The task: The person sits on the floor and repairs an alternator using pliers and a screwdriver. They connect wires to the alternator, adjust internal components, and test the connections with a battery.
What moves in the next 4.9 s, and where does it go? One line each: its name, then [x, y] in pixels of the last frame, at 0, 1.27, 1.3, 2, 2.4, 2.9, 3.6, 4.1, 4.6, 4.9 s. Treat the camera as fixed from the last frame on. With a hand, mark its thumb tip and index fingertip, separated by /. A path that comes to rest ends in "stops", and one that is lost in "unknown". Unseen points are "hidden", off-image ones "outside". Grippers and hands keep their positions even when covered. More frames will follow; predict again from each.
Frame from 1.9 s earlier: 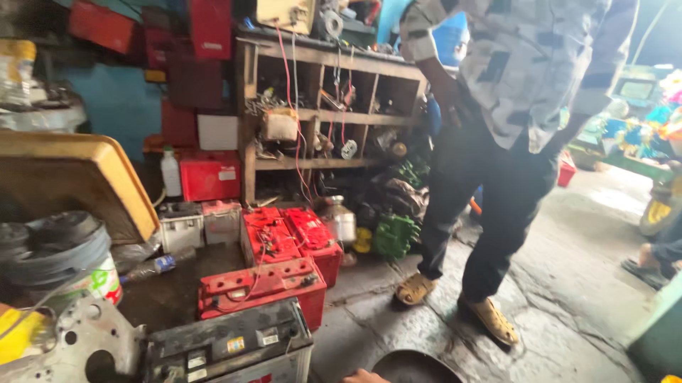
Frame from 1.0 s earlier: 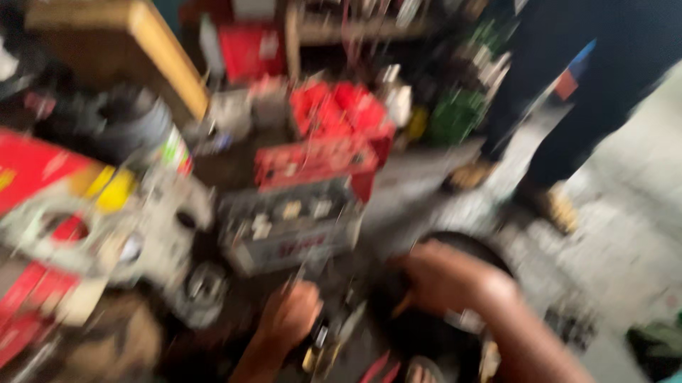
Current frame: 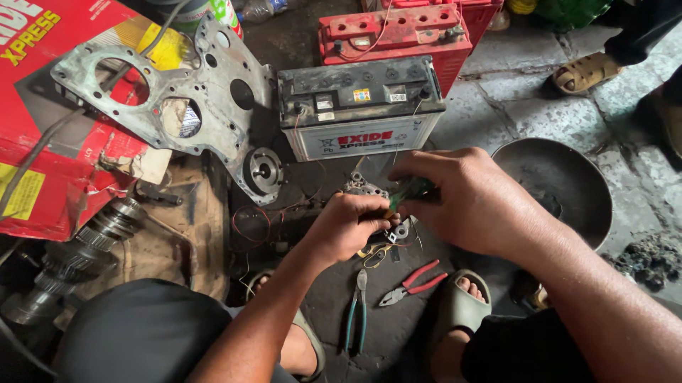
green-handled screwdriver: [403, 195] hidden hidden [418, 195] [397, 197] [402, 204] [395, 205] [398, 205] [401, 205] [399, 199]
left hand: [390, 225]/[391, 216] [367, 252]/[367, 183] [369, 253]/[367, 183] [385, 245]/[359, 186] [380, 244]/[356, 187] [380, 242]/[359, 185] [371, 246]/[358, 189] [394, 213]/[400, 197] [395, 218]/[396, 200] [398, 224]/[391, 199]
right hand: [402, 211]/[393, 172] [367, 205]/[384, 211] [366, 196]/[379, 211] [441, 155]/[423, 197] [391, 158]/[417, 169] [434, 207]/[398, 192] [422, 210]/[369, 176] [389, 213]/[373, 178] [416, 213]/[390, 181] [411, 203]/[402, 176]

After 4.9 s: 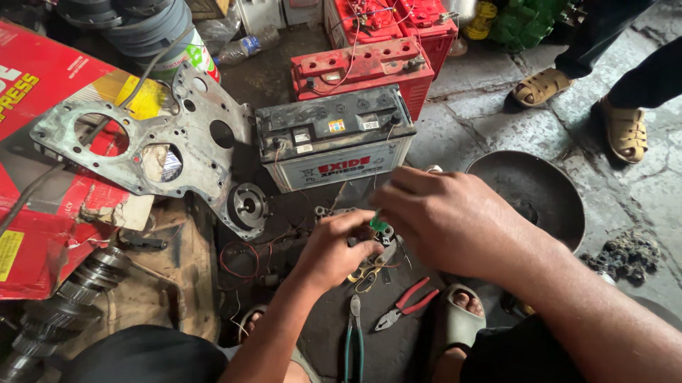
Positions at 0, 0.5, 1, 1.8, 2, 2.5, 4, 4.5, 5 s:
green-handled screwdriver: [378, 223] [379, 226] [383, 227] [382, 221] [385, 205] [379, 214] [372, 211] [373, 217] [364, 213]
left hand: [381, 247]/[372, 223] [379, 245]/[375, 229] [381, 239]/[377, 222] [378, 239]/[381, 220] [380, 238]/[373, 224] [383, 240]/[375, 226] [377, 233]/[368, 222] [379, 236]/[365, 225] [373, 234]/[357, 221]
right hand: [388, 227]/[376, 203] [412, 233]/[372, 210] [403, 229]/[373, 208] [414, 232]/[373, 215] [388, 220]/[375, 186] [391, 218]/[365, 181] [370, 258]/[368, 251] [369, 258]/[373, 257] [367, 256]/[365, 247]

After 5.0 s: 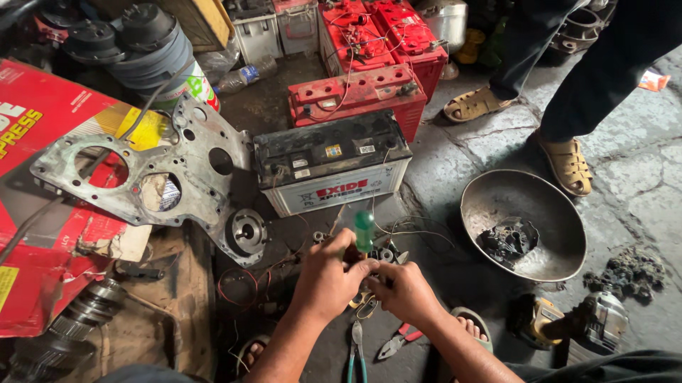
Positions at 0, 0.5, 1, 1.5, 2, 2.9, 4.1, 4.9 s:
green-handled screwdriver: [363, 238] [373, 238] [364, 236] [344, 224] [364, 224] [348, 235] [341, 219] [338, 208]
left hand: [373, 260]/[356, 247] [372, 262]/[375, 247] [375, 263]/[363, 244] [370, 250]/[363, 239] [373, 253]/[378, 248] [353, 261]/[354, 251] [344, 238]/[336, 236] [344, 224]/[340, 235]
right hand: [368, 282]/[365, 272] [370, 283]/[365, 272] [367, 281]/[366, 276] [370, 277]/[365, 271] [395, 247]/[382, 243] [373, 258]/[356, 255] [432, 281]/[426, 269] [375, 258]/[373, 239]

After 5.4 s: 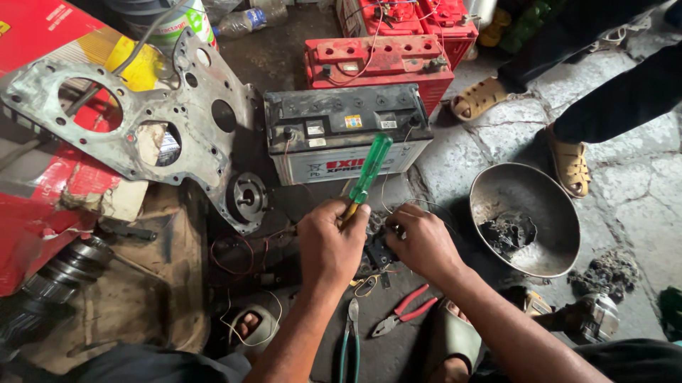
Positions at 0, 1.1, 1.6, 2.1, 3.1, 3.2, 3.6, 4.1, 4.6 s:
left hand: [366, 205]/[357, 222] [360, 206]/[359, 201] [360, 207]/[358, 202] stops

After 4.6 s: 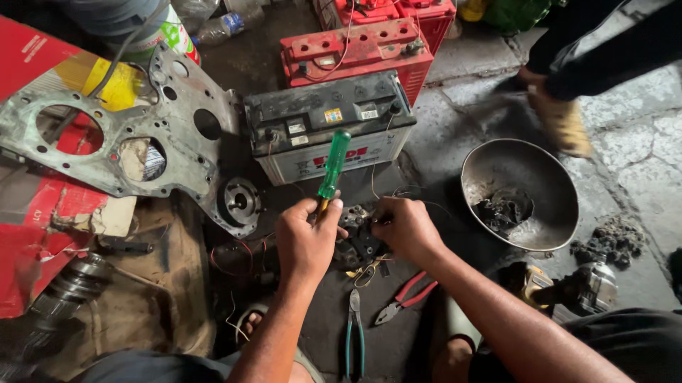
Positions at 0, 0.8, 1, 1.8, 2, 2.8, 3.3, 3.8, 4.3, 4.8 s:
green-handled screwdriver: [330, 179] [337, 201] [341, 204] [331, 204] [326, 204] [334, 205] [341, 196] [344, 194] [381, 269] [365, 317]
black voltage regulator with metal plate: [365, 243] [366, 241] [369, 243] [446, 230] [445, 267] [439, 265] stops
left hand: [339, 201]/[339, 200] [342, 222]/[331, 225] [349, 230]/[335, 228] [334, 226]/[328, 229] [330, 226]/[325, 231] [335, 225]/[329, 231] [348, 211]/[335, 231] [349, 203]/[340, 225] [368, 284]/[360, 290] [350, 333]/[354, 318]
right hand: [378, 231]/[378, 219] [377, 228]/[380, 220] [376, 229]/[380, 222] [449, 221]/[451, 221] [448, 254]/[452, 255] [427, 210]/[430, 207] [418, 201]/[418, 196] [420, 229]/[416, 222] [483, 176]/[480, 164] outside

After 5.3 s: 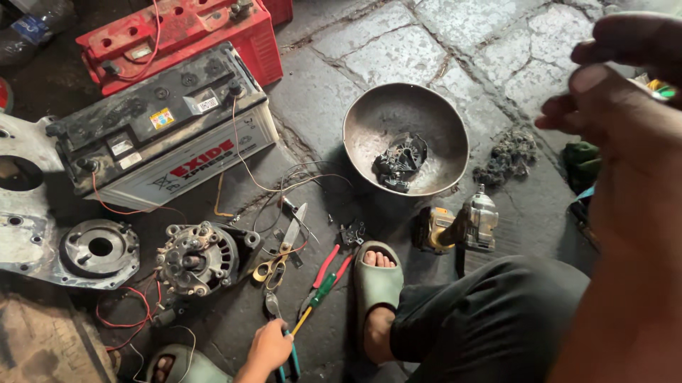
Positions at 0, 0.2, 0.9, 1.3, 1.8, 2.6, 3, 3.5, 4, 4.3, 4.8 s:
black regulator and brush holder: hidden [391, 175] [395, 171] [397, 172] [332, 119] [205, 234] [255, 250] [272, 237] [253, 261] stops
left hand: [295, 330]/[288, 320] [309, 314]/[305, 297] [198, 314]/[197, 281] [198, 305]/[196, 271] [211, 266]/[158, 212] [196, 270]/[170, 235] [250, 272]/[231, 245] [230, 287]/[182, 244] [215, 286]/[193, 229] [208, 285]/[202, 224] [236, 301]/[199, 233]
right hand: [590, 77]/[592, 40] [483, 81]/[501, 35] [390, 189]/[412, 177] [399, 179]/[406, 167] [343, 127]/[309, 62] [288, 220]/[287, 214] [258, 236]/[261, 241] [268, 222]/[275, 228] [254, 246]/[259, 257] [253, 247]/[261, 257] [249, 251]/[256, 262]

